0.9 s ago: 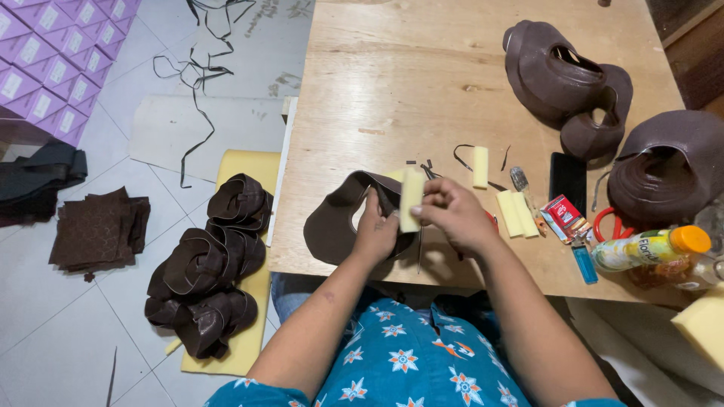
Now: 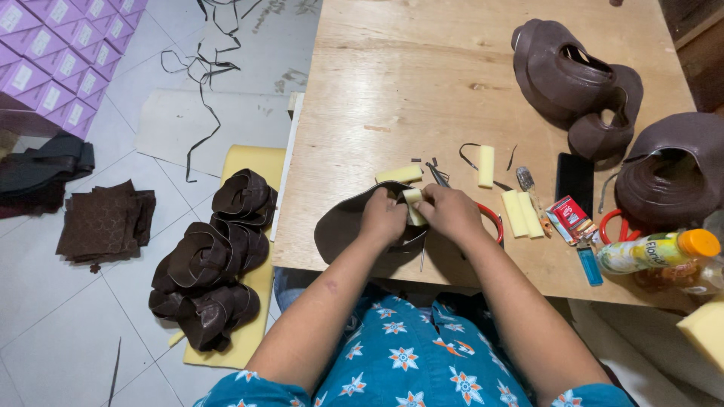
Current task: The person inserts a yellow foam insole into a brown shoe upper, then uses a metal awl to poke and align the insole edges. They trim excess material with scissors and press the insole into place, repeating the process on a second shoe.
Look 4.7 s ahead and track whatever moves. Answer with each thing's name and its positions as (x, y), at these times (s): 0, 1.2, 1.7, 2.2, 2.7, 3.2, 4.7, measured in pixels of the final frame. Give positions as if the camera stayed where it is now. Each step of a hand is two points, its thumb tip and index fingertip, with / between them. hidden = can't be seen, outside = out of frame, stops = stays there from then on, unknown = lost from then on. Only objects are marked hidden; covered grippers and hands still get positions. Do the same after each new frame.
brown leather shoe upper: (356, 223) (363, 224) (364, 225) (367, 229) (364, 231) (371, 235) (433, 130)
yellow foam strip: (414, 206) (423, 225) (422, 203) (421, 208) (418, 214) hidden hidden
left hand: (407, 206)/(395, 201) (415, 212)/(409, 210) (414, 215)/(409, 200) (414, 221)/(408, 208) (411, 219)/(399, 211) (417, 224)/(411, 239) (496, 160)/(479, 161)
right hand: (418, 205)/(424, 198) (426, 202)/(435, 203) (430, 203)/(435, 199) (429, 217)/(437, 217) (425, 206)/(446, 178) (433, 222)/(436, 200) (448, 188)/(430, 182)

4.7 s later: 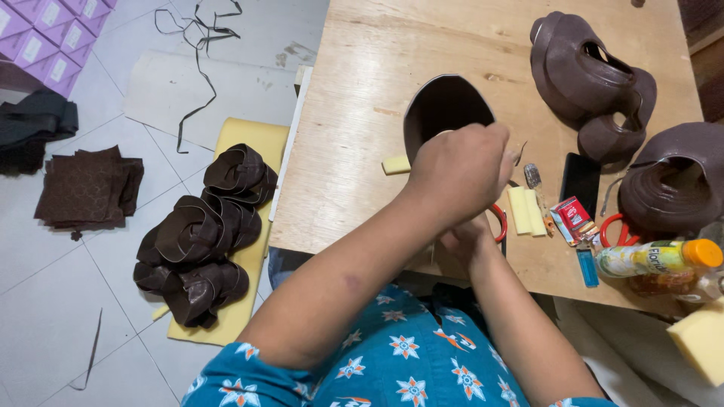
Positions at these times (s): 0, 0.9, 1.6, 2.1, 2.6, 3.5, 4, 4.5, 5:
brown leather shoe upper: (446, 119) (360, 195) (364, 195) (367, 198) (367, 201) (360, 210) (429, 260) (413, 267) (413, 274)
yellow foam strip: hidden (424, 196) (427, 198) (429, 200) (433, 209) (425, 206) (431, 193) (410, 206) (406, 210)
left hand: (511, 155)/(493, 154) (422, 198)/(417, 167) (425, 190)/(427, 171) (417, 196)/(424, 171) (422, 187)/(418, 190) (413, 186)/(409, 189) (429, 166)/(414, 144) (398, 208)/(398, 190) (395, 214)/(397, 201)
right hand: (454, 179)/(435, 172) (431, 202)/(448, 180) (437, 188)/(434, 181) (433, 188)/(437, 184) (432, 187)/(438, 181) (430, 203)/(435, 188) (436, 180)/(427, 170) (431, 224)/(419, 204) (411, 236)/(411, 224)

